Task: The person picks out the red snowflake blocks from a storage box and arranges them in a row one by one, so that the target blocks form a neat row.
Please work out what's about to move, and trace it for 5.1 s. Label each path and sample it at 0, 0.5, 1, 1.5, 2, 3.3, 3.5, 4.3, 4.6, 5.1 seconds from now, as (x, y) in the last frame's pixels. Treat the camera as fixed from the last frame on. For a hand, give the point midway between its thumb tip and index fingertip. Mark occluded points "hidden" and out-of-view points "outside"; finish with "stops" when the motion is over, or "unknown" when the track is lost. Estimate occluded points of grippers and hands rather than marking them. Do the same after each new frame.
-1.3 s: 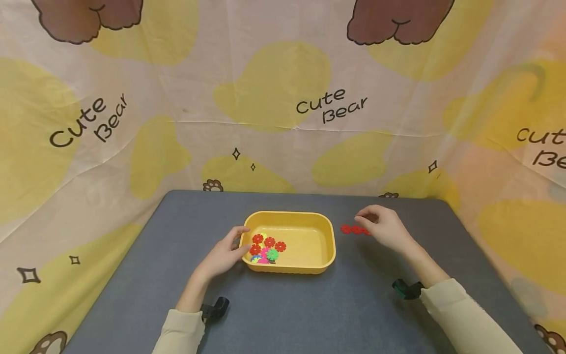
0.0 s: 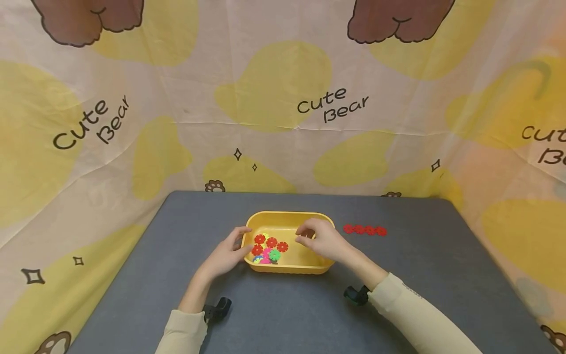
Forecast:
red snowflake block: (282, 247) (282, 247) (282, 245) (282, 246) (284, 244) (308, 240) (316, 238) (360, 224) (376, 221) (389, 222)
right hand: (293, 239) (282, 242) (277, 247) (277, 249) (280, 248) (303, 244) (311, 242) (356, 225) (371, 220) (385, 222)

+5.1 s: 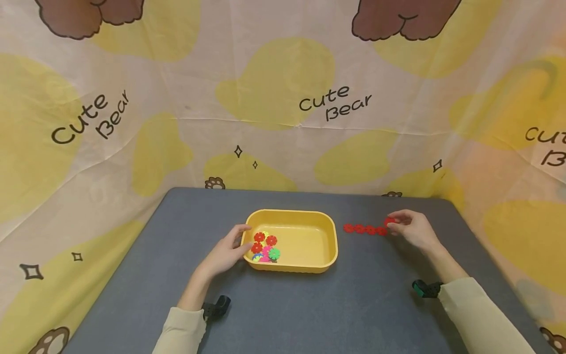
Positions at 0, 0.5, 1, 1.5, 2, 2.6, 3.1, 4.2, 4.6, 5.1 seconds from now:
right hand: (386, 221) (389, 229) (391, 229) (385, 217) (359, 211) (322, 215) (296, 223) (267, 237) stops

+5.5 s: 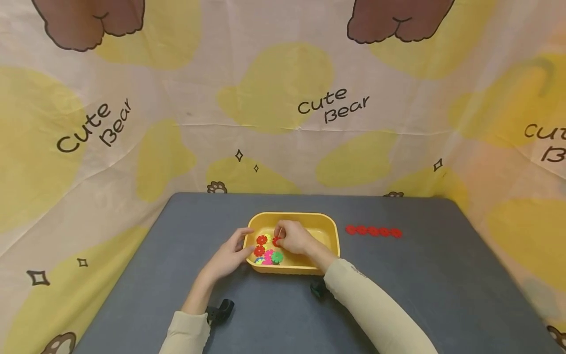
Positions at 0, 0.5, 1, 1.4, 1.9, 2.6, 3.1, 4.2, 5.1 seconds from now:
red snowflake block: (277, 241) (286, 239) (306, 238) (325, 234) (356, 233) (397, 227) (408, 232) hidden (407, 233)
right hand: (273, 241) (283, 239) (302, 238) (322, 235) (354, 233) (394, 223) (405, 229) (375, 223) (321, 221)

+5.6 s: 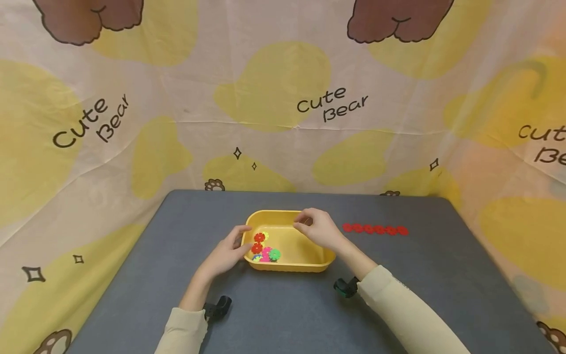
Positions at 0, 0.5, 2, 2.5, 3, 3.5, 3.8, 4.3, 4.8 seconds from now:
red snowflake block: (256, 248) (256, 248) (257, 247) (270, 241) (283, 240) (314, 235) (337, 234) (365, 231) (394, 226)
right hand: (291, 225) (268, 231) (255, 247) (265, 239) (278, 238) (311, 233) (333, 233) (364, 230) (394, 223)

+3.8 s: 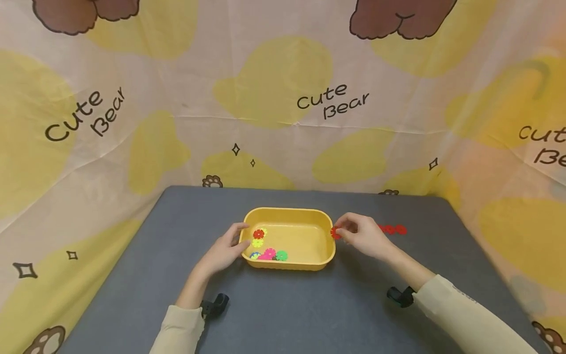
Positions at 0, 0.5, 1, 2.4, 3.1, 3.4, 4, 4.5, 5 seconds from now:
red snowflake block: (336, 233) (364, 230) (393, 226) (414, 231) stops
right hand: (332, 231) (363, 229) (393, 222) (411, 218) (376, 209) (355, 209) (314, 217) (287, 222) (265, 225)

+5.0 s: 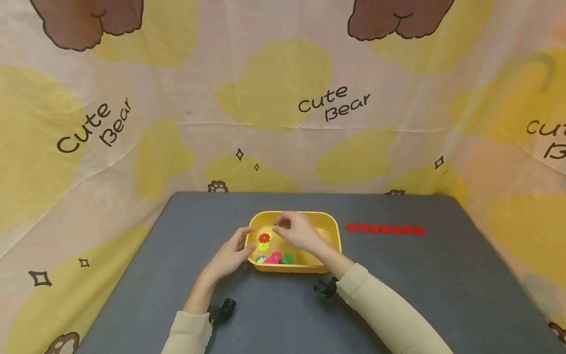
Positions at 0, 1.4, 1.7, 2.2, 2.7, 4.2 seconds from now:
red snowflake block: (264, 238) (263, 238) (264, 240) (265, 241) (280, 238) (390, 219)
right hand: (270, 228) (261, 240) (261, 241) (265, 240) (280, 236) (390, 216)

